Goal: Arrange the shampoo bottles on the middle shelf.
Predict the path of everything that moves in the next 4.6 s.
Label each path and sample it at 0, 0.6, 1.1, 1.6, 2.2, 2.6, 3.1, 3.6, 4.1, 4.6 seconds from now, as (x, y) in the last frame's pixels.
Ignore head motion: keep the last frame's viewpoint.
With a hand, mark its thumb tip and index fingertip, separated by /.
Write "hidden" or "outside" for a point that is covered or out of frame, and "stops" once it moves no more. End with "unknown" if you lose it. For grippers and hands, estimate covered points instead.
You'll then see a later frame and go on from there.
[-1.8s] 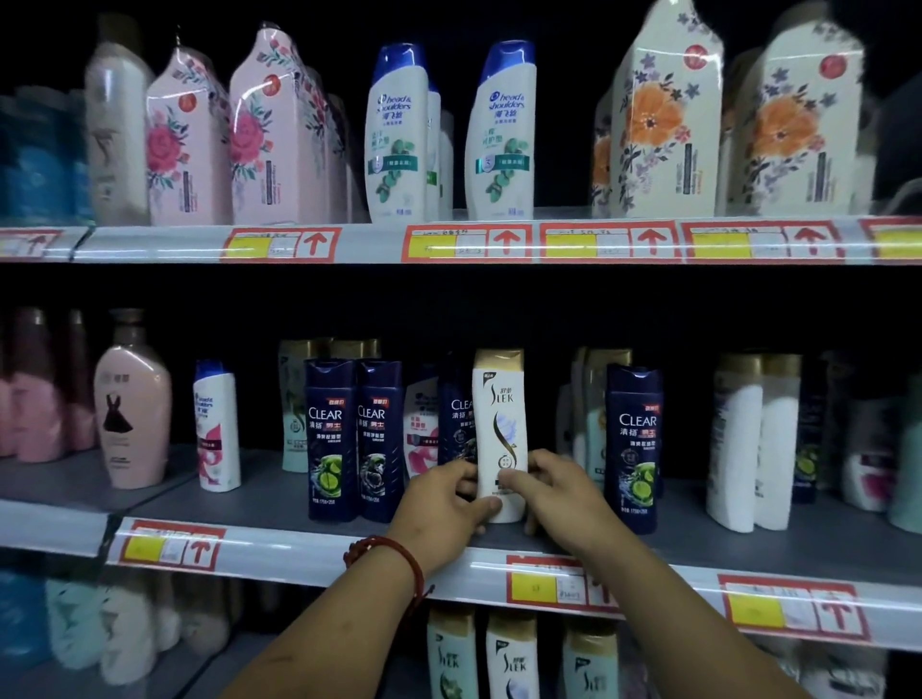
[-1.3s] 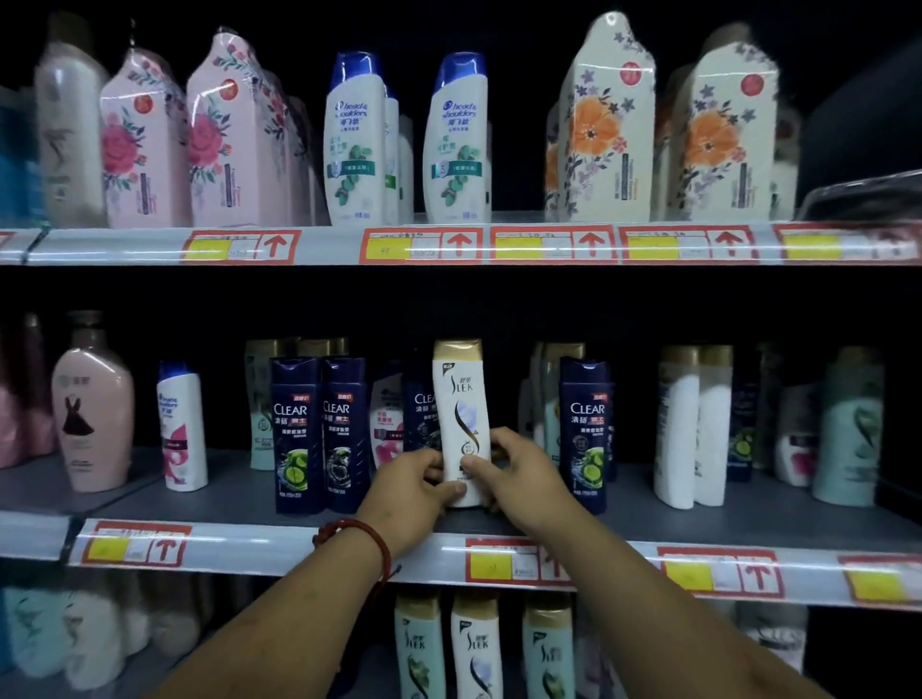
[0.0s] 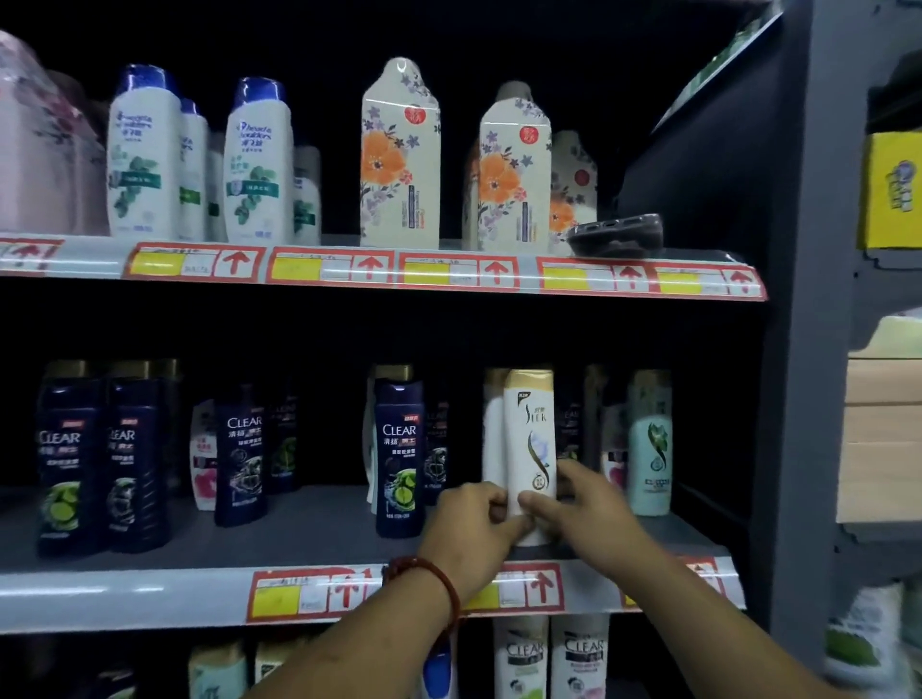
navy Clear bottle with lime picture: (399, 458) (399, 458) (340, 458) (224, 456) (280, 453) (304, 444) stops
navy Clear bottle with lime picture: (68, 467) (68, 467) (68, 467) (68, 467) (95, 447) (131, 439) (104, 447) (107, 457) stops
navy Clear bottle with charcoal picture: (135, 464) (135, 464) (135, 464) (135, 464) (155, 447) (169, 439) (147, 445) stops
left hand: (531, 515)/(518, 519) (386, 485)/(367, 475) (317, 488)/(307, 460) (178, 498)/(194, 475) (183, 483)/(79, 433) (176, 477)/(110, 454) (132, 481)/(51, 441) (207, 497)/(204, 493) (205, 504)/(212, 471) (217, 481)/(205, 476)
right hand: (523, 494)/(530, 476) (445, 482)/(454, 463) (338, 488)/(360, 474) (210, 497)/(239, 467) (253, 483)/(285, 463) (284, 467)/(322, 462) (170, 511)/(199, 463) (224, 500)/(239, 469) (215, 479)/(218, 465) (220, 477)/(233, 476)

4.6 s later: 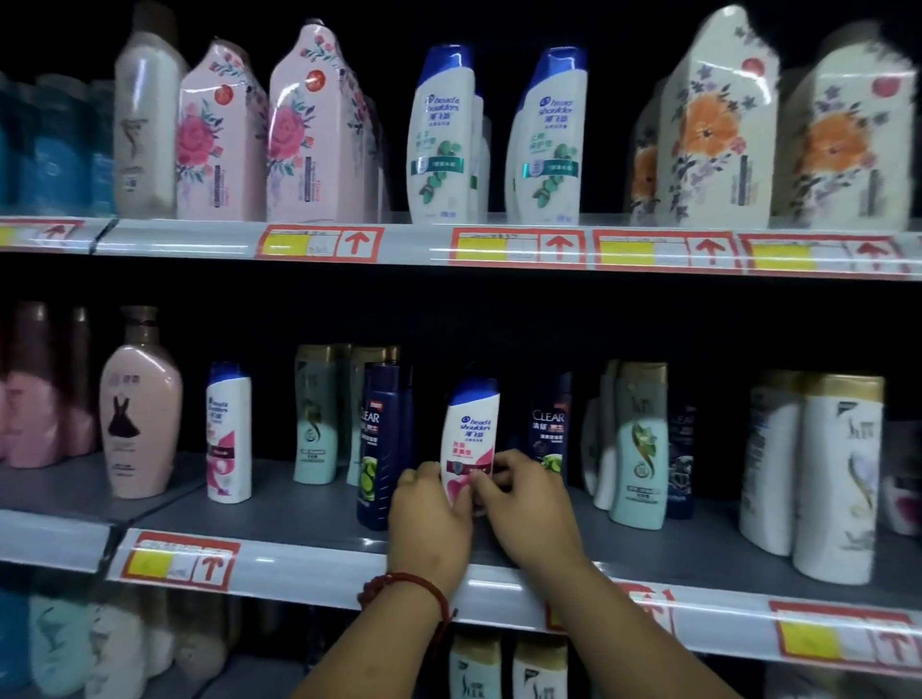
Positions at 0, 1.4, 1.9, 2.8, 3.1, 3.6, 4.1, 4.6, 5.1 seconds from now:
pink and white Head & Shoulders bottle: (470, 440) (732, 471) stops
mint green Slek bottle: (640, 444) (644, 439) (629, 446) (279, 412) (303, 423) stops
left hand: (466, 474)/(447, 468) (635, 505)/(633, 477) (624, 495)/(612, 481) (269, 476)/(277, 448) (296, 480)/(299, 459) (289, 471)/(291, 466) (286, 471)/(289, 463) (253, 496)/(254, 458) (455, 543)/(438, 463)
right hand: (475, 471)/(479, 471) (652, 497)/(649, 476) (642, 492)/(649, 505) (284, 470)/(294, 462) (298, 469)/(319, 463) (291, 463)/(308, 473) (294, 463)/(307, 472) (284, 497)/(290, 471) (518, 522)/(527, 448)

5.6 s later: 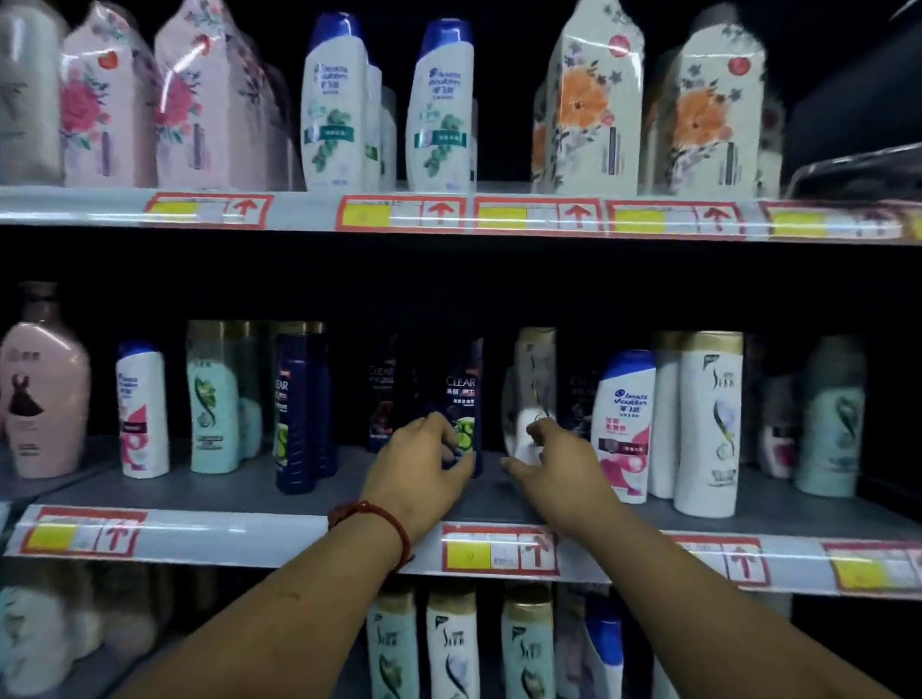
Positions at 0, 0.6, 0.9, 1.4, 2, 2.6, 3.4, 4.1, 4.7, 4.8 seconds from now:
white Slek bottle with gold cap: (709, 424) (709, 424) (709, 424) (709, 424) (709, 424) (709, 424) (708, 411) (656, 411) stops
white Slek bottle with gold cap: (534, 395) (534, 397) (536, 397) (535, 399) (518, 399) (668, 416) (868, 420) (789, 421) (724, 404) (727, 404)
left hand: (473, 453)/(456, 448) (524, 477)/(535, 441) (534, 477)/(537, 441) (544, 467)/(530, 433) (540, 450)/(508, 441) (690, 491)/(684, 452) (795, 426)/(727, 398) (720, 417)/(656, 401) (727, 397)/(667, 402) (730, 427)/(662, 394)
right hand: (503, 456)/(528, 430) (544, 466)/(535, 448) (540, 474)/(525, 446) (546, 474)/(527, 442) (553, 447)/(537, 440) (690, 465)/(688, 457) (849, 447)/(848, 435) (770, 441)/(772, 440) (724, 459)/(702, 440) (736, 469)/(712, 442)

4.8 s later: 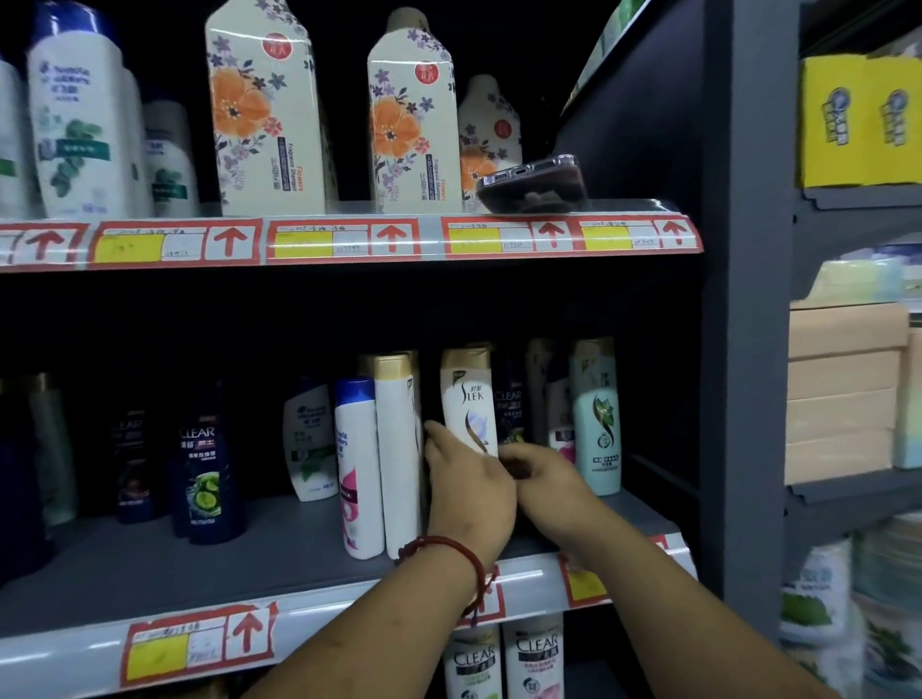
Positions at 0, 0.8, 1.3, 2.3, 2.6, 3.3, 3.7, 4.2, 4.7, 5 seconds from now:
pink and white Head & Shoulders bottle: (359, 468) (359, 468) (359, 468) (359, 468) (359, 468) (359, 468) (359, 468) (383, 457) (396, 449) (396, 449)
white Slek bottle with gold cap: (470, 425) (440, 429) stops
navy Clear bottle with lime picture: (510, 404) (510, 404) (514, 425) (162, 479) (92, 485) stops
left hand: (484, 446)/(430, 416) (469, 408)/(476, 433) (507, 461)/(510, 462) (159, 544)/(171, 514) (74, 542)/(85, 509) (83, 558)/(92, 489) (237, 533)/(244, 474) (386, 493)/(393, 467) (323, 506)/(336, 463) (345, 503)/(346, 455)
right hand: (498, 486)/(481, 460) (558, 403)/(527, 433) (527, 460)/(531, 453) (148, 537)/(188, 507) (74, 528)/(112, 506) (148, 536)/(176, 474) (293, 507)/(311, 470) (380, 476)/(391, 462) (328, 483)/(319, 454) (354, 489)/(354, 464)

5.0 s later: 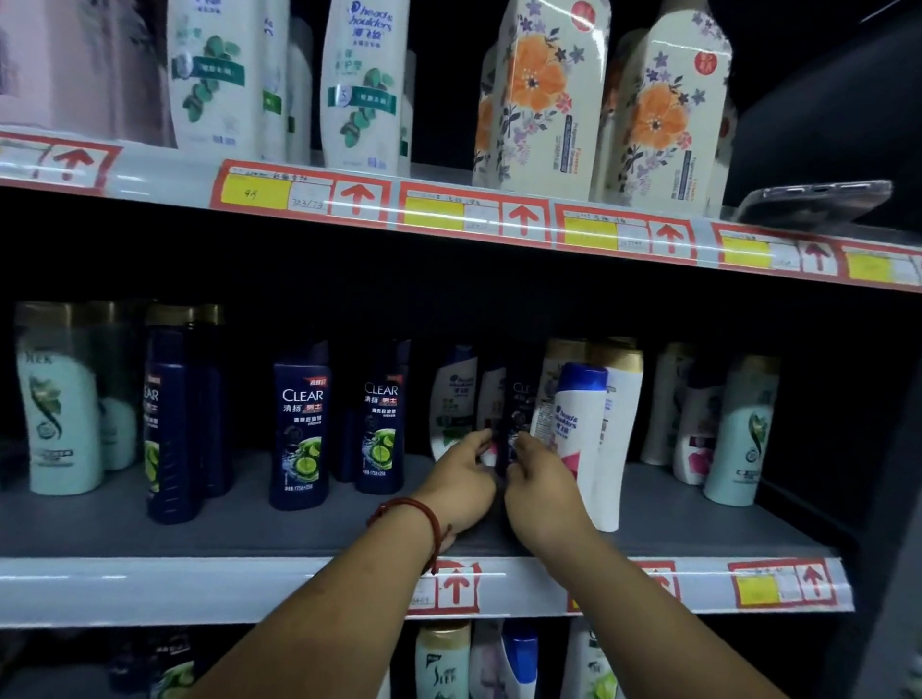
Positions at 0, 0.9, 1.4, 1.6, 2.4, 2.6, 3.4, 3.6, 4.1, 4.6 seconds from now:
white Slek bottle with gold cap: (617, 437) (617, 437) (617, 437) (617, 437) (617, 437) (617, 437) (529, 432) (514, 431) stops
pink and white Head & Shoulders bottle: (579, 432) (579, 432) (579, 432) (579, 432) (579, 432) (579, 432) (474, 428) (466, 428) (464, 438) (464, 438)
white Slek bottle with gold cap: (616, 419) (616, 419) (616, 419) (616, 419) (616, 419) (616, 419) (616, 419) (616, 419) (610, 420) (571, 428)
white Slek bottle with gold cap: hidden hidden hidden hidden hidden hidden (598, 406) (598, 406) (583, 420) (545, 424)
navy Clear bottle with charcoal picture: (520, 412) (501, 412) (451, 432) (370, 435) (287, 435) stops
left hand: (496, 475)/(489, 428) (487, 474)/(480, 430) (416, 476)/(431, 466) (333, 483)/(351, 491) (506, 503)/(478, 448) (583, 495)/(540, 448) (509, 488)/(462, 453) (489, 483)/(448, 452) (480, 468)/(445, 454) (490, 493)/(487, 502)
right hand: (519, 465)/(509, 440) (501, 469)/(515, 426) (480, 481)/(464, 464) (399, 486)/(393, 462) (552, 470)/(574, 423) (632, 467)/(659, 446) (515, 475)/(530, 456) (561, 454)/(576, 443) (557, 452)/(584, 427) (575, 501)/(570, 439)

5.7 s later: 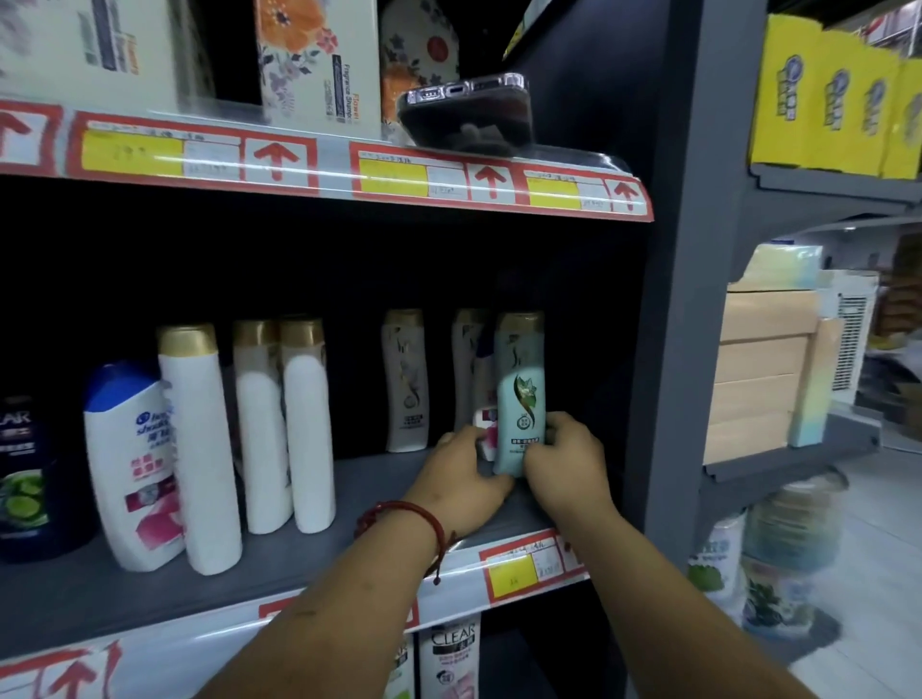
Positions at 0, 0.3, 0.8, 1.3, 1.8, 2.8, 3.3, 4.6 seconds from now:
mint green Slek bottle: (520, 395) (494, 395) (459, 402) outside outside outside outside outside
left hand: (514, 467)/(504, 433) (493, 452)/(478, 432) (450, 477)/(442, 444) outside outside outside outside outside
right hand: (535, 455)/(524, 426) (510, 443)/(499, 429) (459, 463)/(463, 432) outside outside outside outside outside

